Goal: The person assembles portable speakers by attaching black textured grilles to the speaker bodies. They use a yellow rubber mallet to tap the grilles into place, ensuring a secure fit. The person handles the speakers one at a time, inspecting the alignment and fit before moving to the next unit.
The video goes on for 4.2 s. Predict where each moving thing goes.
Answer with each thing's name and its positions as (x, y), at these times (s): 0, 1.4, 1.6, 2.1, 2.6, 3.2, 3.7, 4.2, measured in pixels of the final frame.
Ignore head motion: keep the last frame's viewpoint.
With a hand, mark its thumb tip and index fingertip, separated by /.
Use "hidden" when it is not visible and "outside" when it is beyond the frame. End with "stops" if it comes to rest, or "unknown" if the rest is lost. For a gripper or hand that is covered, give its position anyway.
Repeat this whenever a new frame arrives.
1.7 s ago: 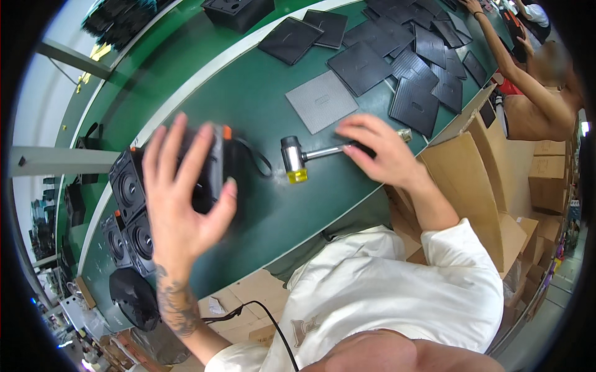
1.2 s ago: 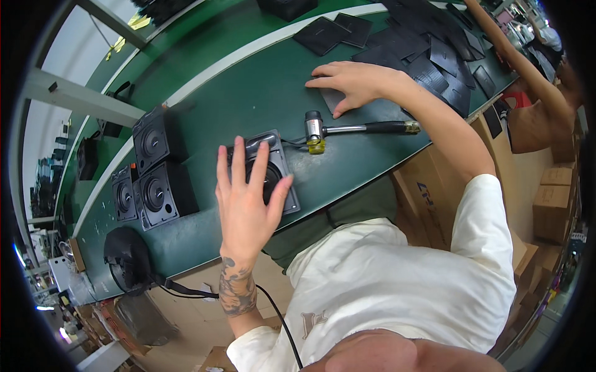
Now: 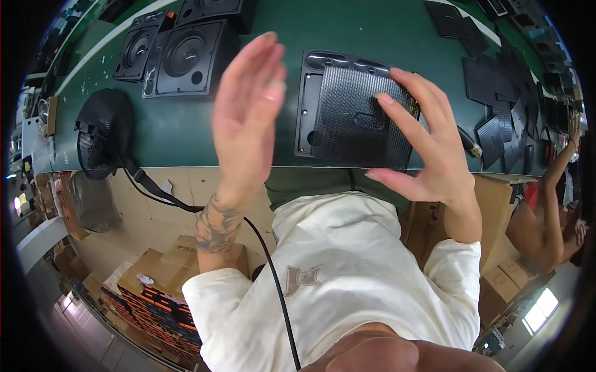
black portable speaker: (343, 108) (344, 101) (344, 103) (346, 101) (349, 87) (338, 78) (356, 75) (361, 74)
black textured grille: (363, 117) (347, 115) (345, 115) (348, 110) (357, 87) (350, 81) (368, 102) (381, 100)
left hand: (285, 88)/(266, 38) (321, 70)/(317, 50) (318, 69)/(317, 49) (312, 66)/(302, 46) (297, 99)/(265, 53) (330, 123)/(256, 49) (343, 116)/(274, 41) (357, 109)/(286, 41)
right hand: (375, 168)/(376, 97) (368, 165)/(357, 97) (364, 166)/(355, 99) (364, 150)/(359, 93) (397, 122)/(416, 81) (375, 130)/(400, 83) (385, 101)/(405, 62) (396, 95)/(405, 59)

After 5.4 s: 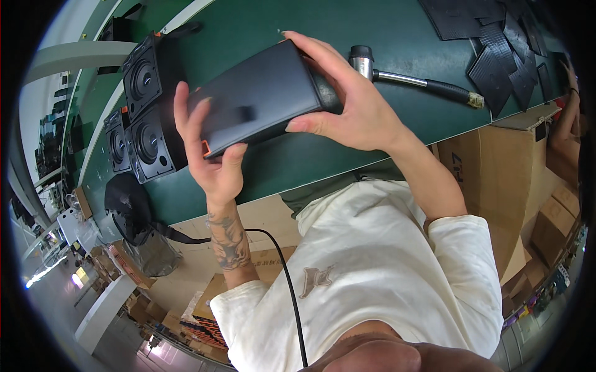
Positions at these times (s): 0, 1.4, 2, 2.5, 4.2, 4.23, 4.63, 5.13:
black portable speaker: (256, 100) (253, 83) (260, 81) (256, 82) (255, 82) (255, 82) (269, 64) (218, 82)
yellow-tipped rubber mallet: (407, 80) (400, 59) (368, 51) (332, 81) (408, 71) (410, 73) (421, 74) (421, 74)
left hand: (250, 147)/(204, 95) (213, 70)/(205, 55) (213, 68)/(204, 52) (218, 65)/(209, 50) (219, 79)/(186, 52) (231, 86)/(196, 51) (291, 97)/(287, 32) (191, 148)/(166, 95)
right hand: (289, 134)/(290, 36) (384, 62)/(366, 38) (346, 62)/(312, 41) (316, 92)/(279, 83) (386, 58)/(371, 32) (388, 66)/(374, 40) (411, 112)/(411, 98) (401, 122)/(391, 110)

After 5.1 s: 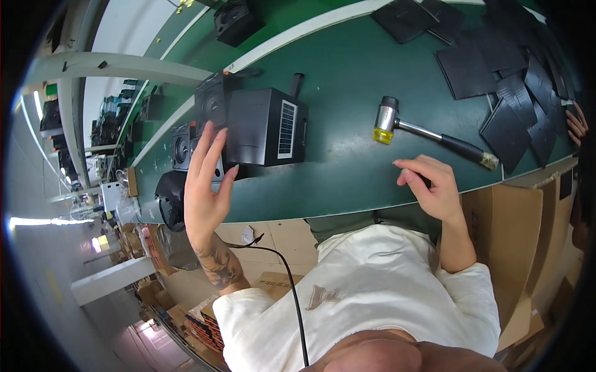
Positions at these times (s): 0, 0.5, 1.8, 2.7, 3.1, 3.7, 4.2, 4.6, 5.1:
black portable speaker: (264, 127) (269, 53) outside outside outside hidden hidden hidden hidden
black portable speaker: (237, 20) (237, 20) (240, 46) (304, 153) (308, 149) (313, 147) (324, 157) (328, 154) (334, 154)
black textured grille: (505, 135) (505, 135) (505, 135) (505, 135) (503, 123) (470, 81) (314, 172) stops
left hand: (239, 169)/(227, 129) (265, 65)/(262, 14) (240, 37)/(224, 15) (268, 177)/(259, 146) (273, 178)/(264, 152) (277, 179)/(269, 153) (297, 187)/(285, 152) (293, 169)/(281, 133) (299, 174)/(284, 136)
right hand: (407, 176)/(398, 164) (405, 184)/(396, 175) (405, 176)/(396, 166) (490, 144)/(496, 114) (498, 146)/(508, 98) (471, 101)/(463, 53) (345, 200)/(306, 151) (342, 190)/(300, 148) (344, 199)/(300, 156)

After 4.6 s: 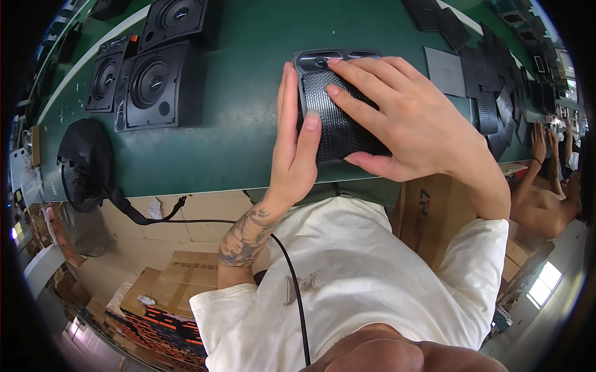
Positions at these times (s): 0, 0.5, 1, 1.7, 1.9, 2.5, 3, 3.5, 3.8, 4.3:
black portable speaker: (340, 107) (345, 109) (345, 109) (346, 108) (349, 107) (319, 77) (308, 73) (305, 78) (306, 76) (297, 84)
black textured grille: (346, 116) (346, 119) (347, 119) (348, 118) (347, 118) (334, 77) (325, 71) (319, 74) (320, 72) (314, 82)
left hand: (317, 114)/(294, 66) (314, 123)/(293, 72) (290, 85)/(282, 50) (304, 64)/(304, 41) (305, 65)/(307, 41) (291, 98)/(246, 62) (310, 60)/(304, 27) (300, 61)/(295, 26) (301, 66)/(296, 29) (292, 75)/(239, 34)
right hand: (366, 151)/(338, 89) (369, 161)/(334, 99) (373, 160)/(333, 101) (356, 167)/(325, 127) (350, 171)/(326, 140) (383, 126)/(368, 97) (357, 95)/(359, 61) (360, 94)/(355, 62) (358, 92)/(359, 65) (362, 106)/(366, 71)

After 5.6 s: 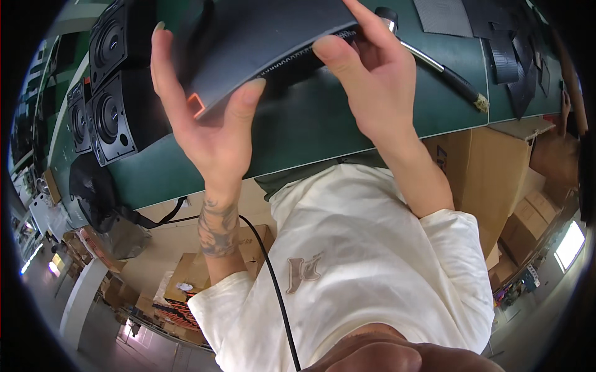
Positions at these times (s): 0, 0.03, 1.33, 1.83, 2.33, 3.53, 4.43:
yellow-tipped rubber mallet: (428, 60) (428, 60) (428, 60) (425, 58) outside (329, 55) (421, 18)
black portable speaker: (265, 48) (265, 47) (244, 64) (239, 47) (250, 46) (252, 50) (257, 43)
black textured grille: (293, 67) (293, 66) (260, 78) (248, 38) (259, 38) (251, 40) (263, 35)
left hand: (264, 79)/(158, 36) (261, 78)/(162, 34) (216, 76)/(167, 31) (199, 36)/(176, 16) (206, 34)/(201, 21) (212, 32)/(203, 14) (203, 33)/(198, 16)
right hand: (311, 48)/outside (312, 48)/outside (288, 57)/outside (406, 60)/(405, 27) outside (352, 67)/(283, 38) (414, 28)/outside

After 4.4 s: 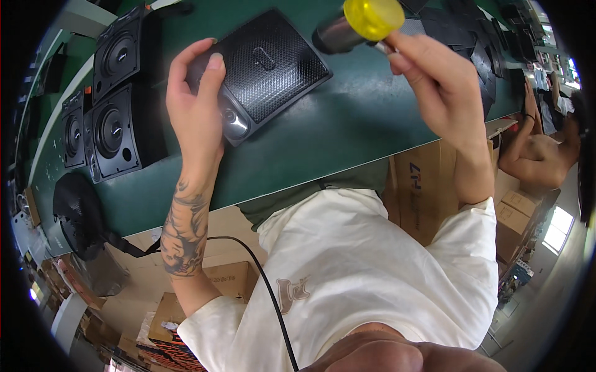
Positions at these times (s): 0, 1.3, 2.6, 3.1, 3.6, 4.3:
yellow-tipped rubber mallet: (400, 54) (398, 97) (398, 97) (396, 108) (387, 107) (385, 91)
black portable speaker: (259, 74) (286, 36) outside outside stops
black portable speaker: hidden hidden outside outside outside (256, 101)
left hand: (217, 58)/(210, 43) (292, 99)/outside outside outside outside (310, 82)/(264, 37)
right hand: (394, 62)/(376, 32) (387, 93)/(389, 84) (383, 108)/(388, 95) (385, 117)/(389, 99) (381, 106)/(385, 94) (405, 65)/(368, 11)

